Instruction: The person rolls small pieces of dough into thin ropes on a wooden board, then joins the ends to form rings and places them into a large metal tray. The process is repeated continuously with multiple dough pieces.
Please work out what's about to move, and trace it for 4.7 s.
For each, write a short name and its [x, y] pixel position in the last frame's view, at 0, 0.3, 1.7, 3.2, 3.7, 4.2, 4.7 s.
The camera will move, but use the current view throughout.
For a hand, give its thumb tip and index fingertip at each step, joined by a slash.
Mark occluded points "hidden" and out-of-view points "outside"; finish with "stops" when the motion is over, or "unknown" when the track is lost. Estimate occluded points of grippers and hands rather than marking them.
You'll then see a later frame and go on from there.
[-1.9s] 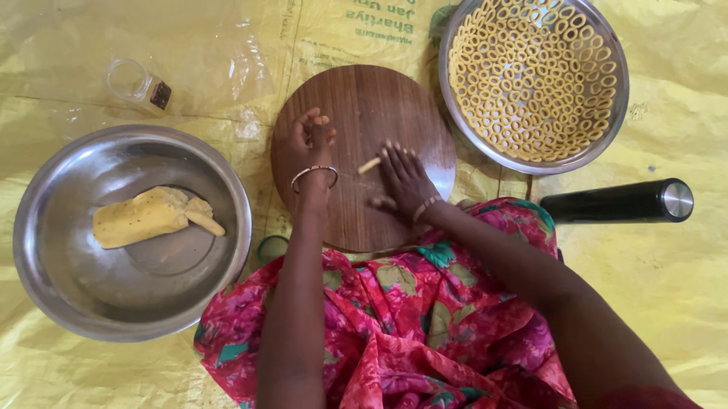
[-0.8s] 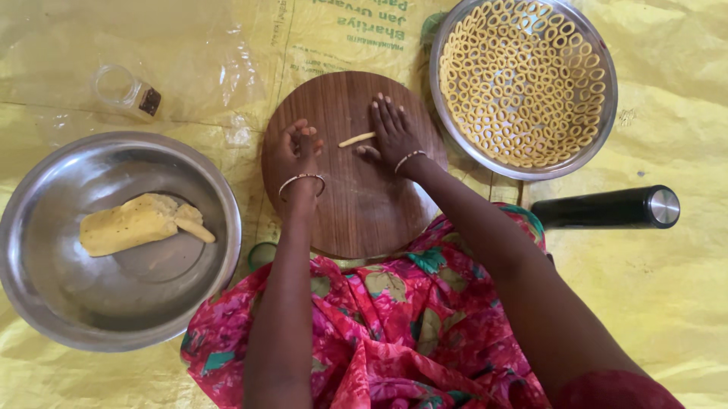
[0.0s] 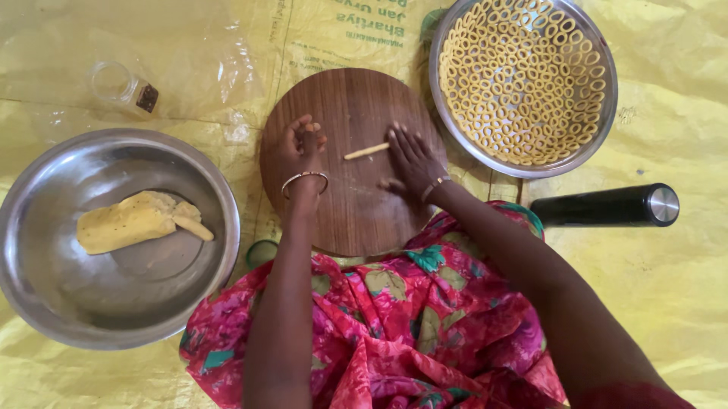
thin dough rope: [371, 150] [376, 158] [367, 154] [361, 153] [363, 164] [361, 146] [358, 161]
left hand: [311, 126]/[309, 120] [311, 125]/[309, 118] [308, 125]/[307, 117] [300, 126]/[299, 118] [301, 125]/[301, 117] [301, 125]/[300, 116] [313, 165]/[307, 156]
right hand: [382, 179]/[394, 129] [392, 191]/[400, 148] [346, 206]/[356, 156] [321, 196]/[324, 153] [322, 226]/[326, 180] [313, 183]/[314, 148] [384, 158]/[377, 144]

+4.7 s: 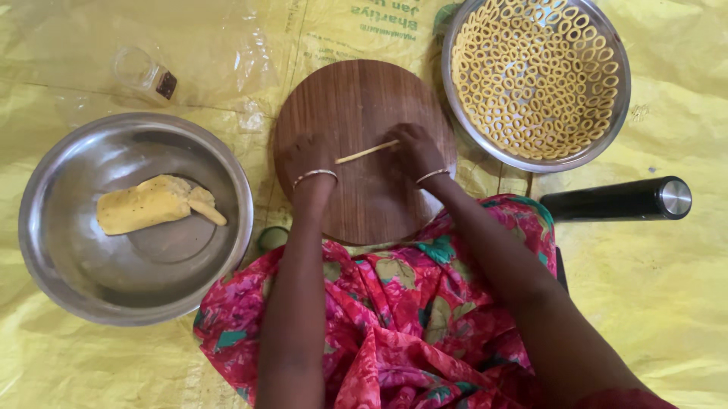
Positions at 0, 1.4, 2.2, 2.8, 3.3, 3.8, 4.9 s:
thin dough rope: [369, 151] [370, 136] [377, 132] [382, 148] [380, 143] [379, 128] [380, 148]
left hand: [324, 153]/[319, 144] [331, 121]/[323, 110] [328, 124]/[314, 109] [326, 120]/[313, 106] [323, 120]/[309, 110] [323, 121]/[310, 109] [319, 116]/[305, 103]
right hand: [394, 149]/[387, 135] [378, 138]/[396, 98] [374, 148]/[388, 107] [371, 193]/[378, 148] [359, 188]/[367, 141] [334, 158]/[344, 114] [333, 205]/[337, 159]

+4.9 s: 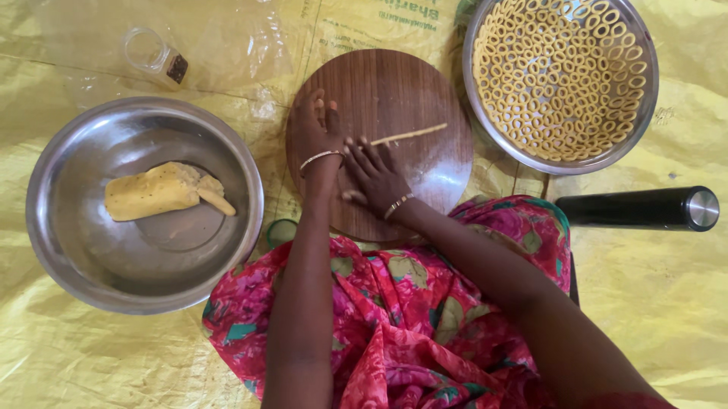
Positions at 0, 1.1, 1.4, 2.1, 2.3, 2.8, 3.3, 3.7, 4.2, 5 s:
left hand: [333, 103]/[318, 90] [322, 99]/[306, 86] stops
right hand: [343, 195]/[348, 149] [322, 171]/[323, 135] [331, 201]/[334, 162] [327, 212]/[325, 172] [328, 212]/[327, 174] [354, 180]/[364, 134] [372, 198]/[381, 151] [359, 157]/[371, 112] [385, 188]/[397, 142] [401, 177]/[413, 133]

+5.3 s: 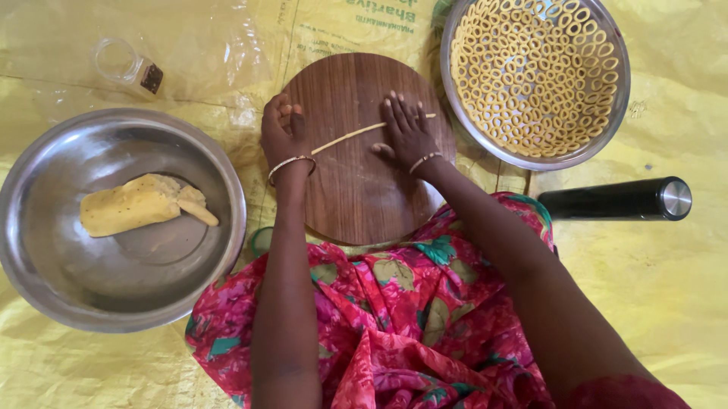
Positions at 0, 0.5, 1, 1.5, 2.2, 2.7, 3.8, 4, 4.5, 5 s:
thin dough rope: [370, 128] [374, 145] [372, 137] [371, 137] [376, 133] [374, 133] [348, 143] [347, 143] [347, 140] [347, 136]
left hand: [298, 107]/[284, 95] [300, 105]/[286, 93] [299, 109]/[285, 96] [299, 109]/[285, 96] [304, 111]/[288, 95] [310, 178]/[308, 151] [271, 149]/[270, 143] [269, 145]/[269, 139] [269, 137]/[269, 132] [272, 136]/[269, 126]
right hand: [375, 149]/[390, 104] [404, 168]/[417, 125] [410, 165]/[420, 123] [407, 145]/[429, 105] [437, 152]/[445, 126] [442, 135]/[441, 127] [415, 126]/[411, 118] [416, 146]/[413, 120] [395, 157]/[404, 119] [404, 146]/[411, 112]

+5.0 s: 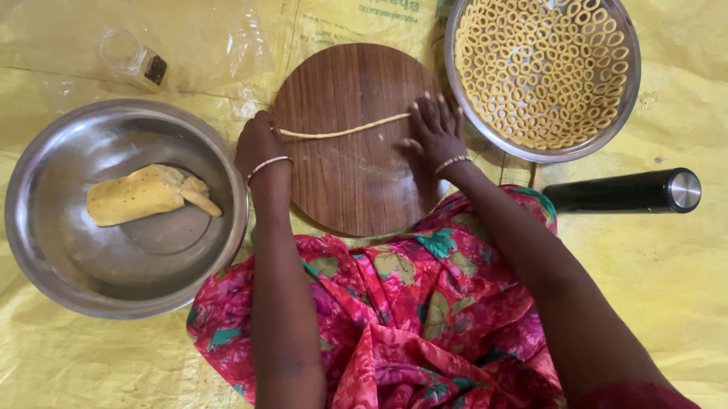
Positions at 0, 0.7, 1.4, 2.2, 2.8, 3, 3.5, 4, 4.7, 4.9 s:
thin dough rope: [350, 131] [356, 131] [383, 128] [357, 132] [351, 136] [350, 137] [354, 135] [353, 135] [383, 127] [384, 127]
left hand: [275, 131]/[271, 121] [294, 122]/[289, 120] [358, 123]/[366, 131] [346, 120]/[347, 121] [342, 117]/[342, 117] [341, 117]/[341, 118] [340, 123]/[342, 120] [354, 154]/[358, 160] [360, 126]/[364, 117] [363, 128]/[367, 118]
right hand: [408, 141]/[416, 106] [434, 118]/[436, 94] [375, 141]/[377, 124] [427, 140]/[424, 129] [412, 162]/[409, 133] [413, 154]/[409, 126] [416, 145]/[414, 134] [391, 166]/[393, 156] [388, 140]/[382, 132] [385, 139]/[382, 134]

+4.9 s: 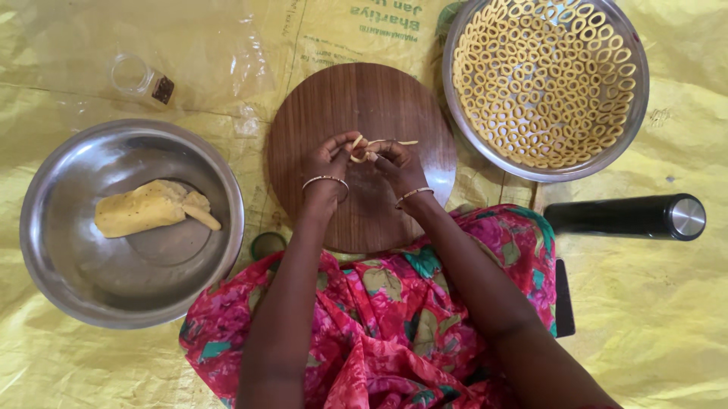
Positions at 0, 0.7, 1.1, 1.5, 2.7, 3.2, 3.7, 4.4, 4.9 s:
thin dough rope: [372, 143] [379, 147] [390, 144] [389, 148] [381, 147] [375, 145] [374, 145] [373, 149] [377, 154]
small dough ring: hidden [363, 159] [366, 160] hidden hidden [344, 162] [330, 154] hidden hidden
left hand: [351, 144]/[357, 134] [359, 148]/[362, 147] [365, 153]/[363, 150] [366, 156]/[358, 151] [356, 149]/[355, 143] [341, 154]/[341, 155] [347, 148]/[356, 158] [359, 145]/[366, 145] [366, 152]/[367, 151]
right hand: [372, 156]/[369, 151] [372, 153]/[372, 148] [383, 149]/[374, 142] [371, 161]/[369, 148] [375, 148]/[372, 144] [385, 138]/[381, 132] [372, 154]/[372, 141] [377, 150]/[380, 145] [375, 153]/[374, 146]

